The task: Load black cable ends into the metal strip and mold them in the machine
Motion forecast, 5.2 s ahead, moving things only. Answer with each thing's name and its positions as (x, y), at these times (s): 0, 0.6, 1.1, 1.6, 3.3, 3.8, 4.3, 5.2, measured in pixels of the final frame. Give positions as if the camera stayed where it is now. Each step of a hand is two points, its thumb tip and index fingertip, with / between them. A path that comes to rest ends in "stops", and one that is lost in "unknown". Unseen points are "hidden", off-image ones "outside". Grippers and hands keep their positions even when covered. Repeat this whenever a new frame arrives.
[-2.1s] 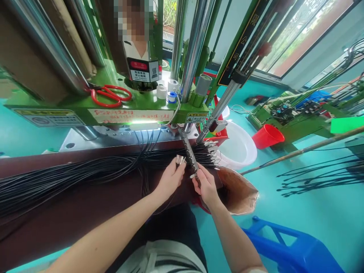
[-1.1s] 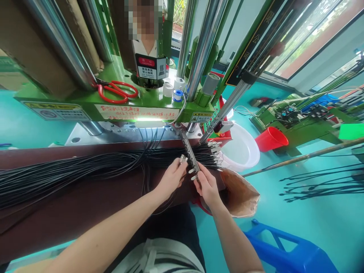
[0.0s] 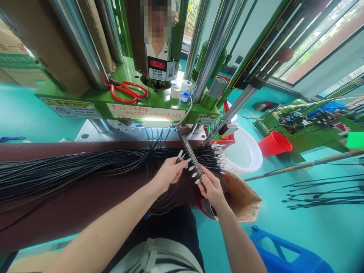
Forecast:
slotted metal strip: (191, 155) (192, 155) (190, 157) (189, 158) (163, 142) (170, 142) stops
bunch of black cables: (180, 163) (179, 172) (178, 172) (178, 172) (164, 157) (167, 154) stops
bunch of black cables: (156, 139) (156, 139) (156, 139) (156, 139) (156, 139) (156, 139) (156, 139) (156, 127)
left hand: (189, 161)/(184, 166) (175, 147)/(176, 155) (184, 158)/(178, 163) (179, 151)/(174, 161) (142, 147)/(145, 144) (144, 149)/(146, 151) (143, 150)/(146, 150) (157, 126)/(159, 125)
right hand: (202, 174)/(197, 164) (203, 174)/(198, 164) (201, 175)/(196, 165) (202, 175)/(196, 165) (187, 142)/(182, 144) unknown

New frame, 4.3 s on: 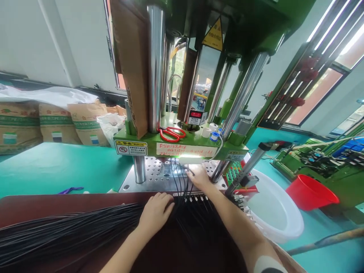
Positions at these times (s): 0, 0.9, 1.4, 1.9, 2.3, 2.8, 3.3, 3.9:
slotted metal strip: hidden (187, 165) (185, 164) (184, 163) (185, 168) (190, 183) (189, 184) (186, 188)
bunch of black cables: (181, 179) (184, 178) (181, 178) (192, 191) (190, 226) (127, 200) (84, 181) (91, 187)
left hand: (172, 202)/(173, 202) (184, 177)/(186, 176) (181, 174)/(182, 170) (197, 186)/(202, 188) (197, 240)/(195, 256) unknown
right hand: (188, 171)/(187, 169) (202, 175)/(200, 174) unknown

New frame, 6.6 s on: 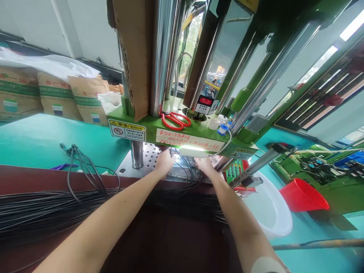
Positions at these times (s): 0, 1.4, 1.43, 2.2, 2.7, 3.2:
left hand: (175, 157)/(173, 152) (176, 157)/(176, 154) (176, 156)/(176, 154) (183, 156)/(183, 154) (183, 156)/(183, 154) (184, 159)/(182, 154)
right hand: (196, 158)/(194, 160) (190, 156)/(186, 156) (190, 156)/(186, 156) (186, 154)/(182, 155) (186, 159)/(186, 156) (183, 157)/(183, 156)

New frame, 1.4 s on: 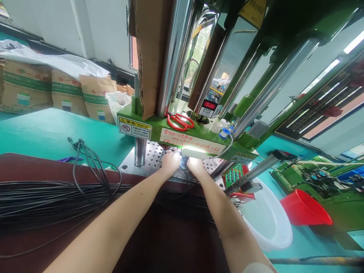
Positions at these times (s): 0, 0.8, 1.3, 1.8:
left hand: (177, 157)/(177, 155) (184, 157)/(184, 155) (184, 157)/(184, 155) (185, 160)/(183, 155)

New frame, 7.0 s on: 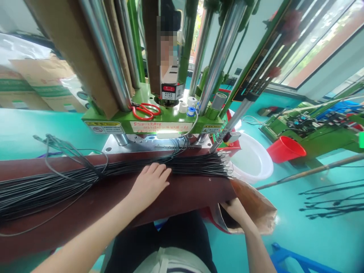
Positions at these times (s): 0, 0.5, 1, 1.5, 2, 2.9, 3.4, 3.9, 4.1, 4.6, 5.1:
slotted metal strip: (169, 149) (169, 149) hidden hidden hidden hidden (176, 147) (200, 163) (200, 165) (199, 165) (197, 164)
bunch of black cables: hidden hidden (216, 172) (211, 163) (203, 190) (185, 198) (173, 185) (185, 184) (194, 183) (190, 179) (192, 178)
left hand: (166, 181)/(168, 174) (167, 162)/(168, 158) (167, 173)/(172, 168) (168, 174)/(172, 169) (180, 257)/(182, 245) (192, 188)/(192, 197) (181, 182)/(178, 187) (196, 181)/(191, 185) (204, 183)/(201, 185) (197, 178)/(196, 181) (202, 180)/(195, 184)
right hand: (222, 200)/(220, 194) (200, 203)/(192, 190) (218, 169)/(214, 161) (217, 167)/(209, 156) (194, 200)/(183, 201) (185, 199)/(174, 172) (197, 151)/(193, 148) (209, 179)/(203, 172) (210, 175)/(203, 168) (207, 180)/(202, 170) (206, 180)/(201, 171)

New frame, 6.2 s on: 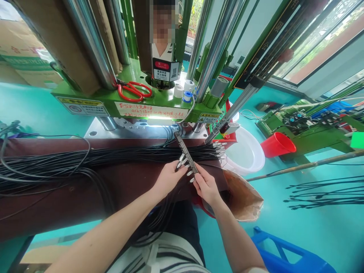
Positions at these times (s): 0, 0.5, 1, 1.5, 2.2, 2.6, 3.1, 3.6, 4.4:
slotted metal strip: (187, 155) (187, 156) (183, 158) (183, 158) (178, 161) (176, 163) (177, 163) (175, 163) (161, 166)
bunch of black cables: (179, 167) (177, 167) (174, 168) (173, 173) (170, 178) (168, 180) (169, 180) (167, 180) (160, 185)
left hand: (188, 167)/(183, 172) (183, 162)/(180, 171) (181, 163)/(178, 173) (178, 167)/(178, 174) (172, 162)/(166, 168) (173, 162)/(166, 168) (158, 161)/(159, 169) (162, 163)/(161, 173) (140, 176)/(138, 180)
right hand: (196, 172)/(193, 162) (198, 172)/(193, 163) (195, 175)/(190, 165) (195, 176)/(190, 165) (193, 177)/(187, 168) (190, 180)/(185, 169) (192, 177)/(187, 169) (191, 178)/(185, 169) (177, 169)/(175, 166)

